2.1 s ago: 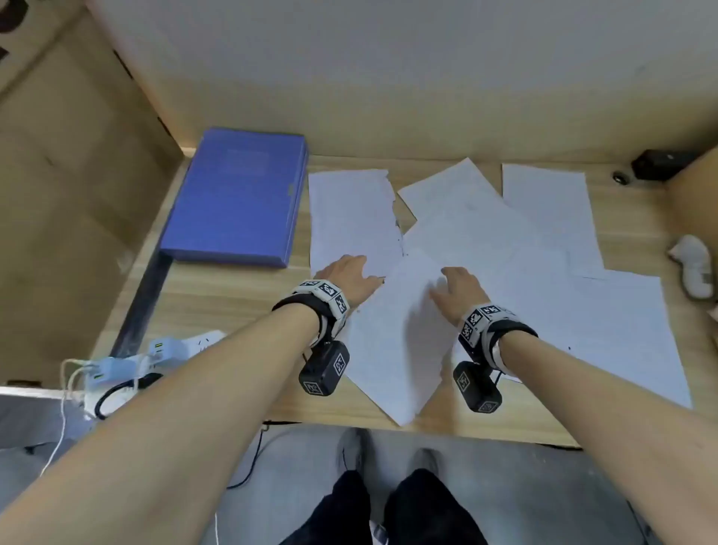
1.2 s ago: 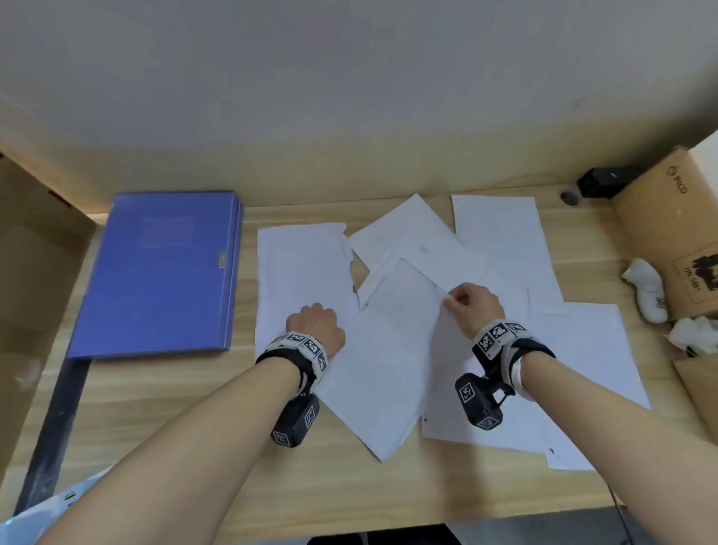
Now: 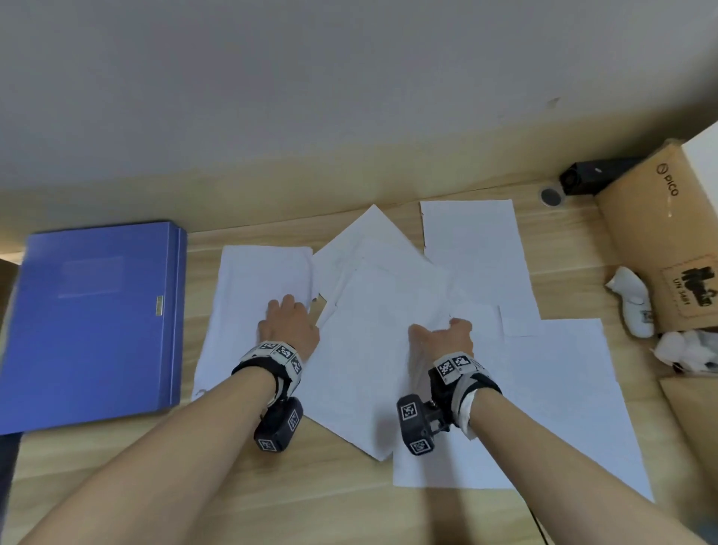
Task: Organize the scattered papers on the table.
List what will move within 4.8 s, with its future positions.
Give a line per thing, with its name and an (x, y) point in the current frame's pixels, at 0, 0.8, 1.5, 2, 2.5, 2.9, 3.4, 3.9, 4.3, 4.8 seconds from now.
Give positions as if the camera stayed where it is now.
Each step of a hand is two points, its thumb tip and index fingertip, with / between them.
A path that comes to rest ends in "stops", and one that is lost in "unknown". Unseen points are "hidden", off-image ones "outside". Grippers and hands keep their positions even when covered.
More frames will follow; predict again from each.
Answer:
torn-edged text sheet: (256, 317) (264, 321) (267, 396) (262, 396) (254, 372) (263, 380) (271, 410) (265, 436) (259, 426) (257, 417)
sheet with printed table: (376, 256) (400, 235) (359, 382) (362, 356) (360, 347) (387, 323) (385, 327) (411, 395) (402, 404) (406, 387)
sheet with small diagram: (368, 354) (362, 350) (366, 430) (368, 480) (360, 472) (358, 436) (362, 450) (343, 402) hidden hidden
left hand: (306, 320)/(298, 316) (259, 335)/(249, 341) (209, 428)/(205, 435) (237, 450)/(235, 437) (202, 419)/(210, 397) (214, 430)/(222, 407) (203, 399)/(234, 380) (247, 370)/(253, 379) (274, 401)/(276, 360) (290, 406)/(292, 382)
right hand: (421, 333)/(454, 325) (410, 306)/(429, 317) (309, 382)/(322, 379) (389, 381)/(418, 353) (396, 375)/(404, 373) (419, 363)/(411, 357) (434, 338)/(427, 350) (395, 336)/(389, 333) (370, 366)/(362, 317) (437, 376)/(457, 337)

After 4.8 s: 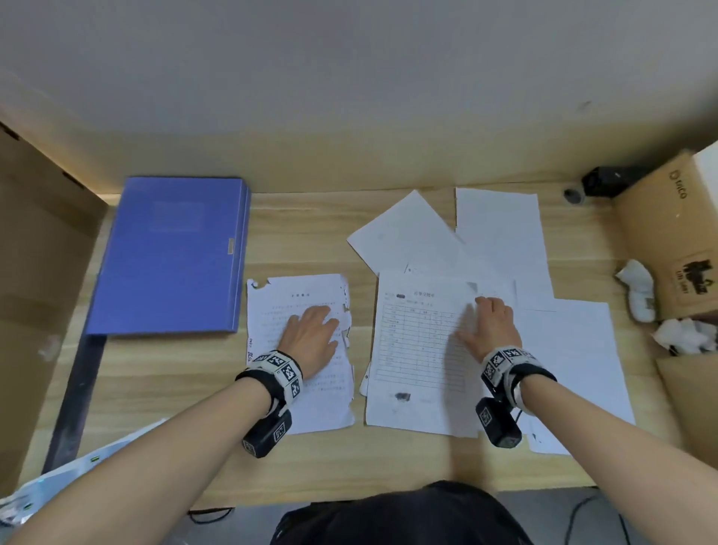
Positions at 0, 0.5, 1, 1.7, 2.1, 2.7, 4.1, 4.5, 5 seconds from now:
torn-edged text sheet: (300, 353) (280, 323) stops
sheet with printed table: (424, 353) (430, 347) (347, 341) (325, 350) (279, 341) (347, 364) (389, 341) stops
sheet with small diagram: hidden hidden (437, 326) (439, 307) (381, 336) (400, 306) hidden hidden hidden
left hand: (333, 341)/(334, 324) (388, 330)/(380, 327) (303, 333)/(294, 333) (276, 337)/(279, 334) (226, 337)/(226, 335) (293, 353)/(293, 349) (432, 343)/(433, 324) (455, 311)/(448, 296) (458, 296)/(448, 260)
right hand: (459, 332)/(479, 301) (468, 322)/(478, 328) (481, 305)/(479, 314) (501, 278)/(497, 282) (412, 307)/(409, 312) (395, 336)/(398, 334) (554, 347)/(552, 338) (563, 291)/(560, 281) (531, 280)/(545, 275)

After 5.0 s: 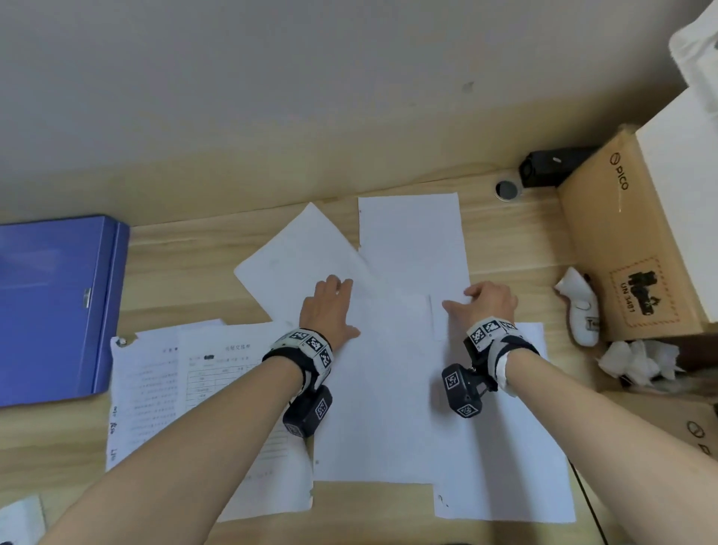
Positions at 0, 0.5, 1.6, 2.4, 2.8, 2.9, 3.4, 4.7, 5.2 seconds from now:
second sheet with printed table: (303, 261) (287, 246) (288, 282) (315, 176) (331, 271) (329, 311) (326, 371) (337, 359) (329, 386)
sheet with bold heading: (376, 388) (366, 326) (375, 358) (376, 242) (378, 295) (303, 254) (308, 285) stops
sheet with printed map: (413, 249) (421, 251) (440, 293) (476, 209) (386, 215) (399, 241) (420, 286) (423, 270) (418, 253)
sheet with text paragraphs: (499, 433) (499, 433) (491, 450) (546, 316) (506, 312) (504, 336) (475, 376) (455, 373) (424, 385)
left hand: (358, 330)/(348, 287) (332, 266)/(323, 262) (350, 314)/(327, 256) (301, 182)/(296, 190) (287, 293)/(292, 298) (299, 336)/(309, 342) (327, 421)/(336, 410) (298, 327)/(287, 321) (291, 361)/(287, 369)
right hand: (448, 303)/(467, 294) (452, 303)/(464, 307) (476, 347)/(490, 349) (531, 228)/(546, 237) (458, 282)/(457, 284) (441, 323)/(440, 322) (404, 342)/(422, 370) (461, 316)/(480, 315) (462, 310)/(468, 311)

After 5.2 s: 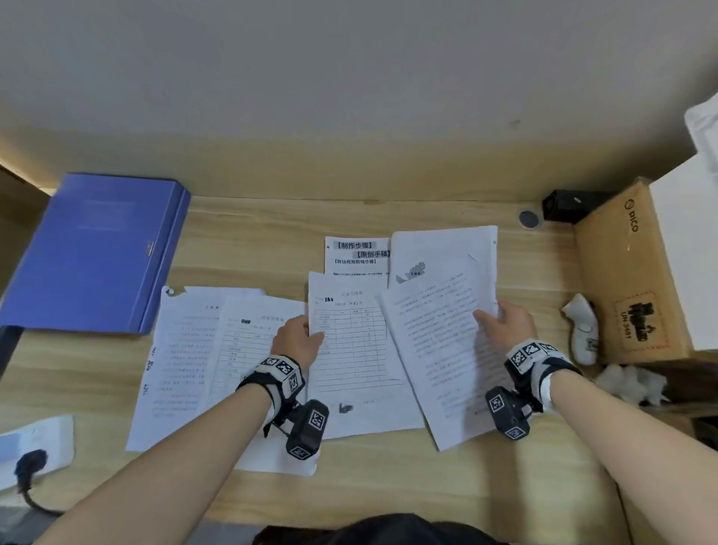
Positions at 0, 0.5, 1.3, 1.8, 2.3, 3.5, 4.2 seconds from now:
second sheet with printed table: (357, 354) (333, 319) (333, 319) (333, 319) (333, 319) (333, 319) hidden
sheet with printed map: (447, 256) (433, 264) (375, 296) (387, 353) (454, 323) (411, 320) (370, 350)
sheet with text paragraphs: (449, 354) (433, 384) (430, 374) (369, 436) (356, 378) (356, 378) hidden
left hand: (320, 332)/(317, 338) (390, 350)/(382, 353) (364, 372)/(361, 366) (357, 302)/(360, 300) (333, 344)/(331, 321) (332, 341)/(336, 324) (330, 338)/(330, 329)
right hand: (479, 312)/(483, 315) (464, 327)/(463, 329) (475, 339)/(496, 308) (412, 314)/(422, 306) (437, 340)/(448, 340) (440, 302)/(448, 303) (414, 277)/(415, 294)

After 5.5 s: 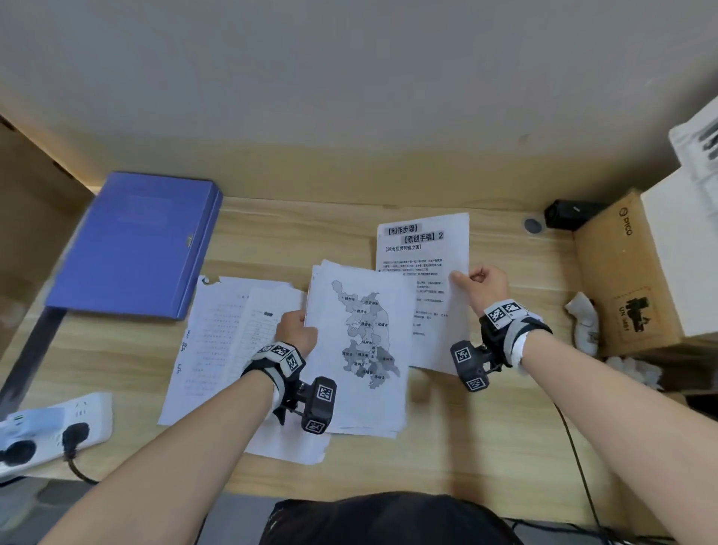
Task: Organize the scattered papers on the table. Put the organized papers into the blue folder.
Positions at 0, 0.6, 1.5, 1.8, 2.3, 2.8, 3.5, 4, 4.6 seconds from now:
torn-edged text sheet: (213, 348) (213, 348) (213, 348) (213, 348) (186, 337) hidden hidden hidden hidden
sheet with bold heading: (426, 287) (400, 297) (302, 351) (283, 368) (287, 371) (253, 358) (258, 229) (279, 269) (295, 289)
sheet with printed map: (359, 346) (333, 350) hidden hidden hidden hidden hidden hidden hidden
left hand: (310, 334)/(321, 329) (288, 337)/(297, 326) (276, 341)/(276, 329) (240, 343)/(239, 328) (206, 352)/(193, 332) (233, 352)/(233, 342) (226, 255)/(222, 235) (259, 249)/(252, 232) (275, 255)/(266, 245)
right hand: (454, 275)/(466, 280) (446, 260)/(447, 255) (340, 338)/(346, 330) (329, 349)/(337, 346) (332, 368)/(344, 363) (295, 363)/(316, 344) (303, 253)/(314, 239) (319, 255)/(326, 237) (334, 254)/(346, 241)

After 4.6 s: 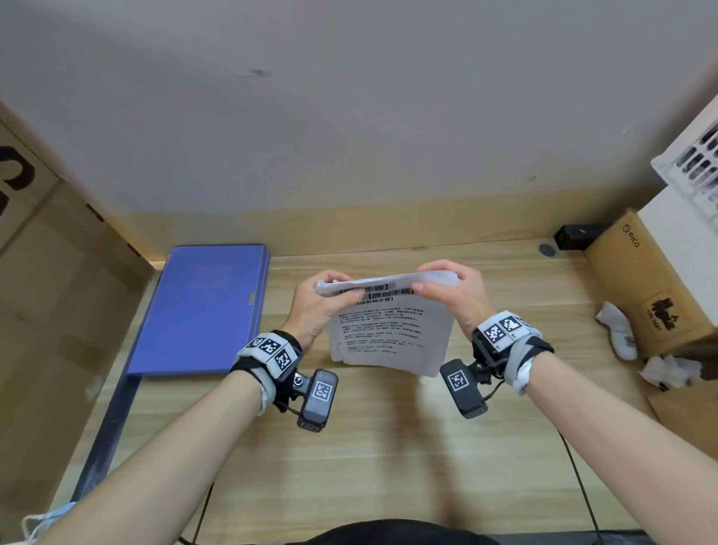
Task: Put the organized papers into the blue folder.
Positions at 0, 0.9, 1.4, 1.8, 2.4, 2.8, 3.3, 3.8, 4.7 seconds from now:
sheet with bold heading: (388, 320) (416, 311) (430, 391) (456, 396) (454, 388) stops
blue box folder: (200, 308) (200, 308) (200, 308) (200, 308) (200, 308) (200, 308) (209, 308) (252, 305) (336, 347)
left hand: (361, 295)/(352, 288) (395, 313)/(390, 301) (401, 372)/(391, 357) (424, 371)/(416, 358) (355, 340)/(345, 327) (233, 317)/(229, 302) (162, 337)/(134, 328) (208, 331)/(186, 319) (308, 379)/(299, 359)
right hand: (414, 287)/(420, 277) (432, 309)/(439, 295) (465, 364)/(462, 354) (494, 367)/(488, 364) (445, 330)/(447, 313) (315, 328)/(310, 321) (247, 342)/(249, 326) (292, 347)/(291, 319) (399, 376)/(387, 365)

